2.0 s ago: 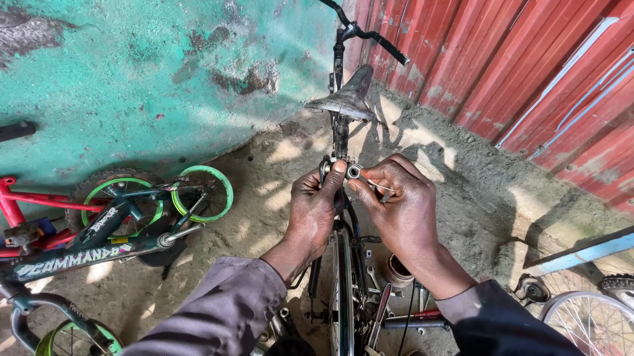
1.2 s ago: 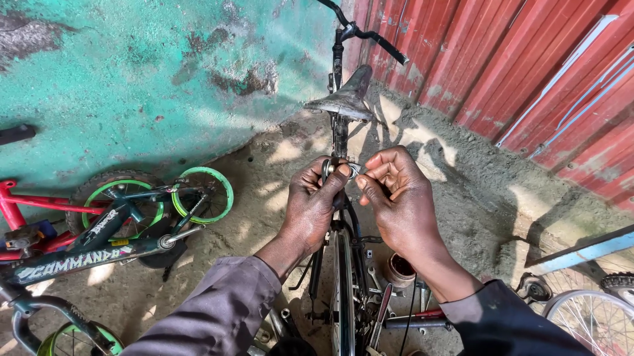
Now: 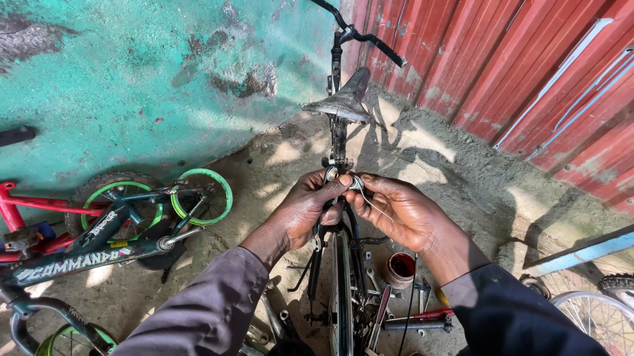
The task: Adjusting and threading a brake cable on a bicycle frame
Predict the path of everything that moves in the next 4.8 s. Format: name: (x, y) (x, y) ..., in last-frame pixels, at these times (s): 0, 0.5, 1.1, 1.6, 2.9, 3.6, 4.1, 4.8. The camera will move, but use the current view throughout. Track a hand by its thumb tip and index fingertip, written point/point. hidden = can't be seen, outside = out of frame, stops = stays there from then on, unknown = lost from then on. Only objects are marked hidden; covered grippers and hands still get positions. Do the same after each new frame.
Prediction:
black V-brake arm: (330, 188) (328, 187) (327, 184) (322, 205) (323, 176) (329, 181) (324, 175) (319, 175)
left hand: (348, 176)/(346, 187) (347, 174)/(345, 183) (350, 177)/(343, 186) (343, 168)/(340, 190) (344, 171)/(352, 165) (354, 170)/(361, 162) (350, 172)/(344, 158) (347, 171)/(341, 169)
right hand: (366, 180)/(362, 179) (364, 179)/(356, 179) (363, 177)/(354, 181) (360, 177)/(346, 165) (357, 175)/(346, 173) (357, 177)/(346, 186) (355, 179)/(343, 163) (358, 182)/(347, 154)

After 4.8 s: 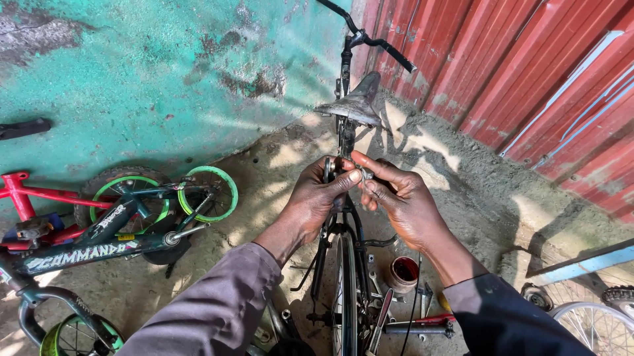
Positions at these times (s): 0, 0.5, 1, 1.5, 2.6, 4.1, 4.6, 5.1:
black V-brake arm: (330, 175) (327, 172) (335, 186) (333, 194) (339, 194) (347, 194) stops
left hand: (358, 172)/(352, 170) (358, 173)/(351, 169) (352, 157)/(349, 168) (334, 154)/(345, 169) (347, 167)/(345, 170) (347, 167)/(350, 178) (351, 171)/(353, 177) (353, 171)/(352, 175)
right hand: (368, 183)/(358, 155) (372, 178)/(352, 160) (382, 171)/(360, 158) (381, 171)/(364, 152) (376, 175)/(362, 163) stops

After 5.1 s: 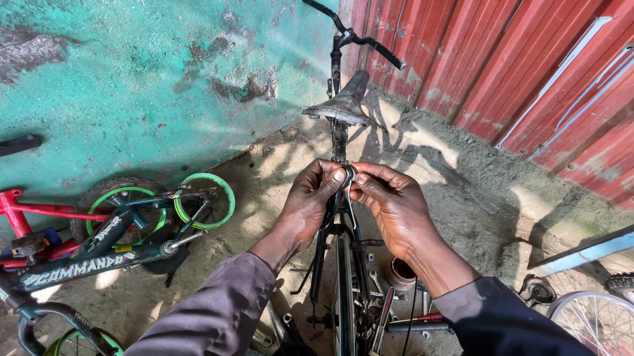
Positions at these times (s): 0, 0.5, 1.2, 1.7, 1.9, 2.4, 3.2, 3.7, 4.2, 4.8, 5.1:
black V-brake arm: (339, 195) (343, 186) (335, 194) (339, 195) (338, 193) (338, 190) (325, 181) (334, 195) (349, 200) (365, 189) (365, 185)
small coil spring with wire tail and cap: (352, 174) (354, 174) (346, 178) (350, 176) (348, 175) (346, 170) (328, 156) (342, 167) (362, 168) (379, 158) (379, 157)
left hand: (340, 172)/(340, 176) (350, 176)/(348, 172) (330, 173)/(341, 167) (335, 172)/(344, 166) (330, 165)/(345, 165) (331, 159)/(350, 169) (308, 142)/(326, 161) (323, 150)/(341, 170) (344, 167)/(364, 188) (368, 195)/(366, 208) (374, 196)/(368, 208)
right hand: (360, 176)/(353, 164) (351, 185)/(354, 168) (339, 196)/(349, 169) (340, 193)/(353, 172) (339, 195)/(355, 169) (332, 196)/(352, 168) (333, 201)/(335, 199) (345, 179)/(348, 145) (362, 174)/(361, 157) (378, 166)/(369, 147) (378, 160)/(369, 140)

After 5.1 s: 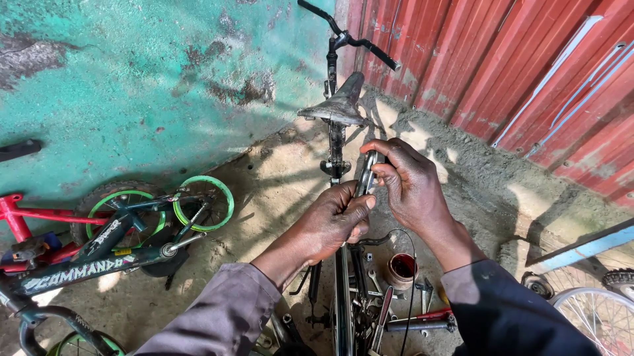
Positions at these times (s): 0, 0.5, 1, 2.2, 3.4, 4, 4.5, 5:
black V-brake arm: (364, 186) (361, 197) (347, 220) (349, 205) (344, 208) (311, 201) (321, 208) (331, 216)
small coil spring with wire tail and cap: (376, 158) (375, 164) (374, 185) hidden (355, 207) hidden hidden hidden
left hand: (372, 197)/(366, 209) (349, 171)/(369, 203) (351, 178)/(358, 214) (342, 193)/(350, 229) (358, 217)/(347, 194) (285, 167)/(309, 186) (296, 166)/(319, 190) (307, 175)/(329, 200)
right hand: (375, 161)/(366, 141) (373, 167)/(363, 151) (371, 195)/(366, 175) (351, 200)/(342, 176) (356, 216)/(349, 195) (367, 176)/(367, 170) (328, 204)/(334, 196) (343, 192)/(337, 196)

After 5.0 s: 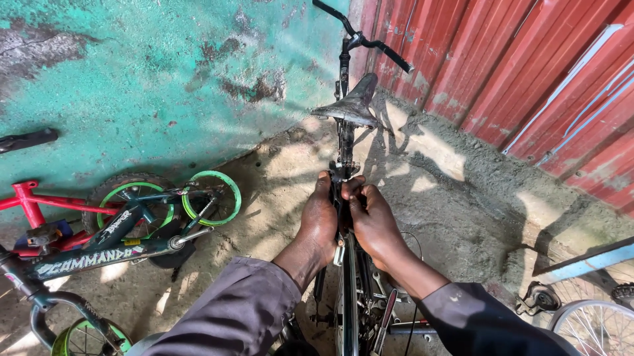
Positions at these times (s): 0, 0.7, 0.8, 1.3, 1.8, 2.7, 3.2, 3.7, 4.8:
black V-brake arm: (340, 216) (336, 208) (333, 209) (335, 206) (362, 165) (340, 156) (331, 165) (330, 179) (342, 175)
left hand: (317, 173)/(338, 200) (329, 166)/(343, 187) (327, 168)/(343, 189) (335, 178)/(347, 198) (340, 173)/(354, 205) (357, 184)/(360, 166) (348, 189)/(349, 167) (353, 196)/(352, 166) (356, 183)/(362, 167)
right hand: (353, 192)/(346, 195) (350, 185)/(339, 174) (355, 188)/(340, 178) (353, 194)/(351, 181) (356, 189)/(356, 185) (361, 191)/(364, 171) (360, 193)/(363, 173) (360, 194)/(362, 179) (364, 184)/(367, 170)

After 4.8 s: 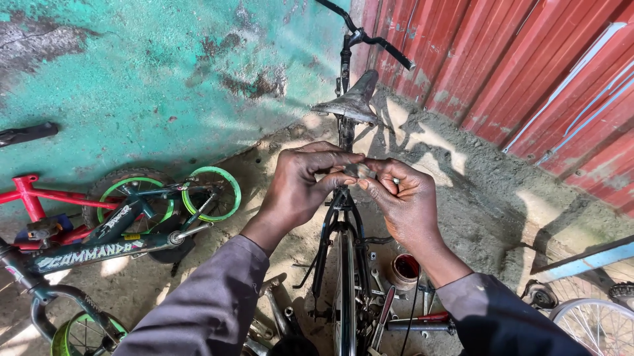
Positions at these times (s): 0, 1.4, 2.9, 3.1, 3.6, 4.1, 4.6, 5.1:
black V-brake arm: (342, 171) (320, 167) (347, 181) (357, 182) (339, 188) (336, 186) (312, 225) (315, 240)
small coil spring with wire tail and cap: (361, 171) (353, 169) (368, 179) (362, 183) (351, 188) (349, 186) hidden hidden
left hand: (355, 179)/(361, 163) (352, 179)/(345, 159) (356, 189)/(358, 142) (325, 180)/(356, 167) (339, 199)/(342, 184) (345, 196)/(350, 185) (318, 228)/(315, 231) (313, 234)/(311, 239)
right hand: (364, 181)/(367, 167) (361, 178)/(349, 167) (368, 187)/(372, 174) (369, 193)/(369, 178) (356, 200)/(355, 184) (356, 197)/(354, 183) (359, 214)/(354, 204) (360, 210)/(354, 203)

